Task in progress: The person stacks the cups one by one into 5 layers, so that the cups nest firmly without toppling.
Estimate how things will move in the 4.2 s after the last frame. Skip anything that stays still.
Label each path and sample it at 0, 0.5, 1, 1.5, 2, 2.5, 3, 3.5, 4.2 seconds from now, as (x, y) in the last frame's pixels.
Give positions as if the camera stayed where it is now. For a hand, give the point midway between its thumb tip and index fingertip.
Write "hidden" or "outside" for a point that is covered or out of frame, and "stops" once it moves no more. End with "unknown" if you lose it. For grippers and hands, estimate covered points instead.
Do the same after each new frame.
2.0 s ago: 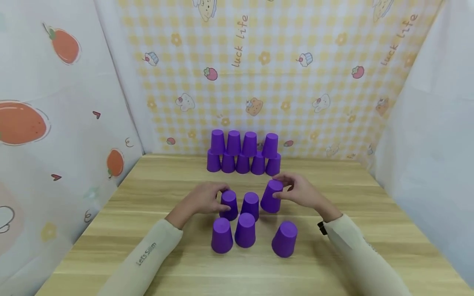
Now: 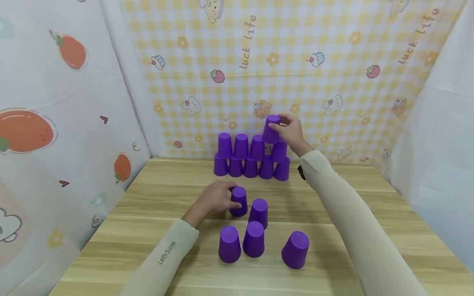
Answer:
purple plastic cup: (238, 201) (239, 201) (238, 201) (238, 201) (239, 200) (243, 189) (244, 145) (249, 127) (250, 126)
left hand: (237, 200) (237, 201) (237, 202) (237, 202) (237, 201) (240, 186) (241, 138) (244, 121) (244, 124)
right hand: (271, 119) (273, 123) (283, 148) (278, 166) (274, 169) (275, 173) (277, 177) (271, 185) (270, 187)

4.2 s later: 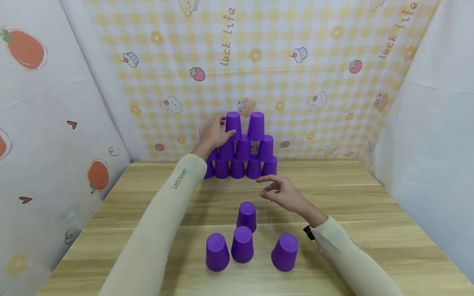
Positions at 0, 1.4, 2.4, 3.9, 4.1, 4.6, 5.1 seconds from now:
purple plastic cup: (247, 215) (247, 215) (223, 168) (213, 126) stops
left hand: (227, 123) (242, 204) (218, 162) (207, 117) (207, 117) (207, 122) (202, 134)
right hand: (256, 189) (260, 194) (264, 196) (265, 195) stops

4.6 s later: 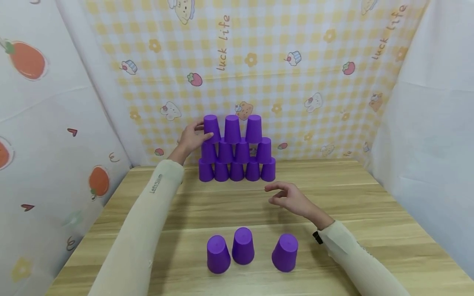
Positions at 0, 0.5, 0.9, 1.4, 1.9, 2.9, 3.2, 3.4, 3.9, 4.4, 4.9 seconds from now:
purple plastic cup: (218, 254) (218, 254) (218, 254) (218, 254) (218, 254) (219, 238) (218, 222) (217, 209) (219, 168) (215, 125) (215, 104)
purple plastic cup: (284, 252) (284, 252) (284, 252) (284, 252) (284, 252) (276, 235) (273, 216) (272, 206) (265, 178) (256, 131) (244, 106)
left hand: (205, 125) (200, 138) (205, 162) (213, 214) (209, 251) (215, 236) (216, 216) (215, 203) (214, 161) (208, 112) (208, 92)
right hand: (264, 195) (266, 195) (272, 200) (282, 217) (289, 239) (277, 228) (274, 208) (272, 199) (265, 168) (257, 119) (243, 93)

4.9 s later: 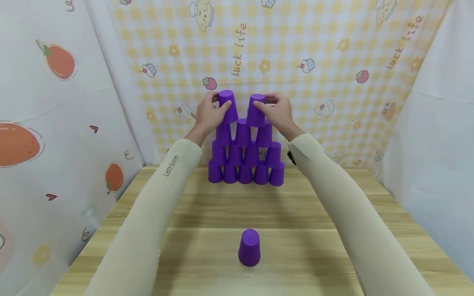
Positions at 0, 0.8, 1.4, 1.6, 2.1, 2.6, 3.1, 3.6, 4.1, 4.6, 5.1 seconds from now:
purple plastic cup: (228, 107) (231, 109) (230, 108) (231, 108) (230, 113) (222, 91) (223, 100) (229, 100) (233, 109) stops
left hand: (222, 96) (225, 98) (225, 102) (224, 103) (223, 105) (210, 90) (214, 87) (223, 90) (229, 101) (223, 104) (220, 148)
right hand: (256, 98) (256, 98) (257, 98) (257, 98) (257, 99) (257, 101) (258, 101) (258, 102) (258, 102) (262, 101) (259, 152)

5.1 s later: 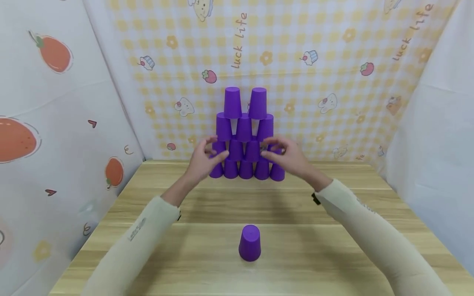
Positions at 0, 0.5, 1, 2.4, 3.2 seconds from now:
purple plastic cup: (250, 243) (250, 243) (250, 242) (244, 74) (246, 74)
left hand: (220, 144) (232, 207) (236, 224) (239, 205) (242, 211)
right hand: (260, 148) (250, 221) (249, 237) (242, 62) (244, 63)

